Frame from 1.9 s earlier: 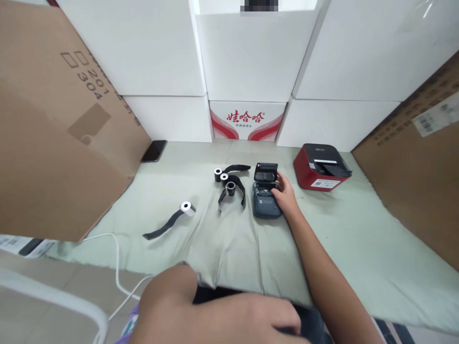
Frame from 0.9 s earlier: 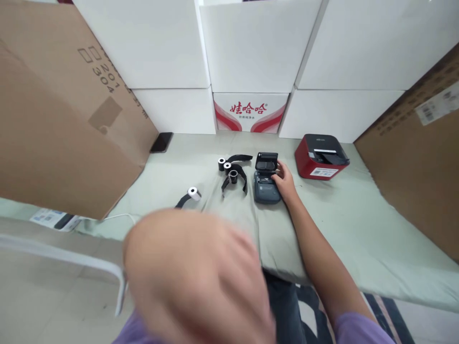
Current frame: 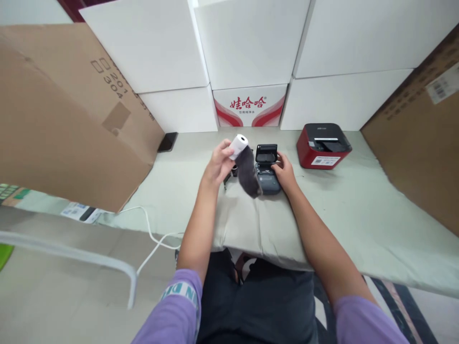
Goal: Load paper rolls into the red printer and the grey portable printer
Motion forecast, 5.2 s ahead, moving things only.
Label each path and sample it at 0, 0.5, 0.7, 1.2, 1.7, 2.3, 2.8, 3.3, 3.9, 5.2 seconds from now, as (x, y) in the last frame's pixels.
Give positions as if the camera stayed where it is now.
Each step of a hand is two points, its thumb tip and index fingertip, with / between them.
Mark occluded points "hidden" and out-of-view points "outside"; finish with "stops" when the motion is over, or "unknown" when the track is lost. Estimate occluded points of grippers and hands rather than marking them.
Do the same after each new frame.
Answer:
grey portable printer: (268, 177) (268, 177) (268, 177) (268, 177) (268, 177) (269, 179) (268, 179) (268, 177) (294, 178) (334, 183)
thick white paper roll with dark tail: (238, 146) (265, 162) (267, 164) (269, 165) (268, 171) hidden hidden hidden hidden hidden
left hand: (233, 146)/(231, 150) (265, 168)/(267, 155) (265, 169)/(270, 163) (266, 167)/(269, 161) (260, 160)/(262, 156) (274, 180)/(272, 182) (269, 169)/(268, 177) (268, 168)/(267, 175) (256, 167)/(256, 174) (279, 183)/(273, 191)
right hand: (271, 166)/(273, 152) (276, 161)/(276, 153) (275, 161)/(275, 153) (277, 158)/(275, 153) (281, 155)/(276, 150) (274, 167)/(271, 160) (273, 170)/(271, 161) (277, 175)/(274, 165) (282, 193)/(294, 178) (343, 196)/(344, 192)

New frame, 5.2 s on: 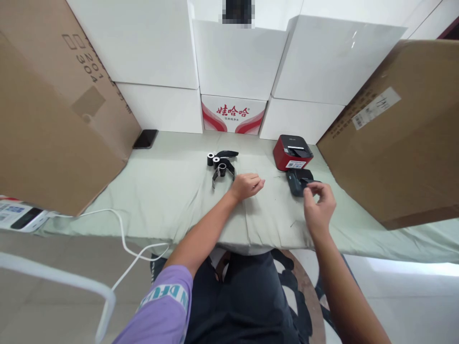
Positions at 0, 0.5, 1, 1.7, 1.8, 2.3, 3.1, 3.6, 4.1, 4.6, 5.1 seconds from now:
red printer: (292, 153) (295, 152) (263, 159) (258, 176) (259, 176) (255, 177) (255, 176) (255, 176) (261, 178) (255, 177) (254, 177)
slim white paper roll with dark tail: hidden hidden hidden (258, 169) (258, 169) (259, 168) (181, 169) (188, 169) (197, 170) stops
left hand: (263, 180)/(257, 188) (288, 145)/(283, 145) (251, 157)/(253, 152) (246, 172)/(244, 167) (246, 172)/(246, 168) (255, 169)/(256, 170) (183, 170)/(176, 164) (205, 161)/(196, 151) (252, 152)/(254, 148) (221, 154)/(221, 147) (209, 156)/(211, 154)
right hand: (312, 188)/(312, 186) (304, 147)/(303, 150) (275, 152)/(271, 155) (275, 153)/(268, 156) (275, 156)/(268, 157) (274, 157)/(267, 157) (274, 156)/(268, 158) (274, 154)/(269, 150) unknown

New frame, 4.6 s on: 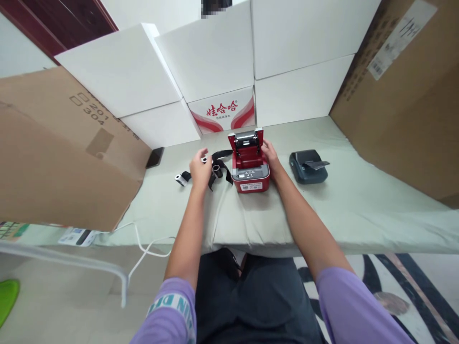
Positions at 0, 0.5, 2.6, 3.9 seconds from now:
left hand: (211, 156)/(210, 149) (205, 161)/(208, 157) (231, 147)/(229, 138) (243, 160)/(244, 162)

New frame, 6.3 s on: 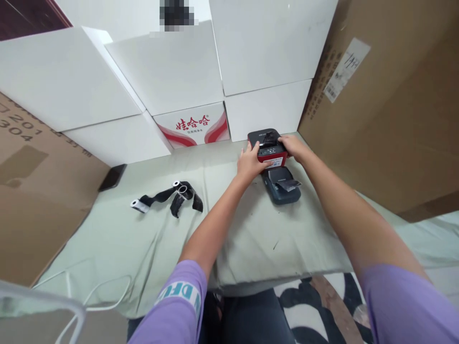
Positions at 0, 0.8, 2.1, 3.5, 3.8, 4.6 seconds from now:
grey portable printer: (281, 185) (231, 197) (230, 197) (225, 196) stops
thick white paper roll with dark tail: hidden hidden hidden (232, 184) (232, 186) (223, 153)
left hand: (271, 161)/(258, 139) (234, 219)/(217, 185) (238, 217)/(221, 192) stops

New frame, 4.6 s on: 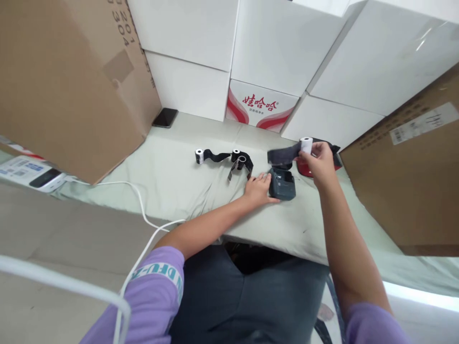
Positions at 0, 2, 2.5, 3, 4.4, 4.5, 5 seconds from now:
thick white paper roll with dark tail: (306, 147) (252, 149) stops
slim white paper roll with dark tail: (199, 156) (199, 156) (199, 156) (236, 142) (293, 166) (292, 168) (284, 174)

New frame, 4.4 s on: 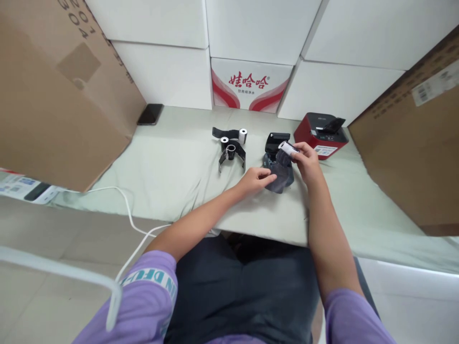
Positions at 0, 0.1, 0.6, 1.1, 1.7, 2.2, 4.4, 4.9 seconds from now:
grey portable printer: (278, 165) (278, 165) (278, 165) (278, 165) (278, 171) (277, 170) (339, 183) (339, 183)
red printer: (321, 136) (321, 136) (321, 136) (321, 136) (321, 136) (321, 136) (320, 137) (281, 152)
slim white paper roll with dark tail: (288, 149) (288, 151) (280, 158) (278, 158) hidden hidden hidden hidden
left hand: (278, 174)/(261, 182) (280, 179)/(261, 184) (280, 188)/(263, 193) (280, 188)/(263, 193) (268, 167)/(264, 175) (262, 177)/(271, 164) (315, 136)/(308, 127) (268, 153)/(268, 144)
right hand: (290, 154)/(293, 149) (288, 156)/(291, 150) (281, 159)/(279, 154) (280, 159)/(276, 153) (284, 151)/(280, 148) (281, 160)/(280, 151) (321, 146)/(326, 139) (283, 164)/(291, 154)

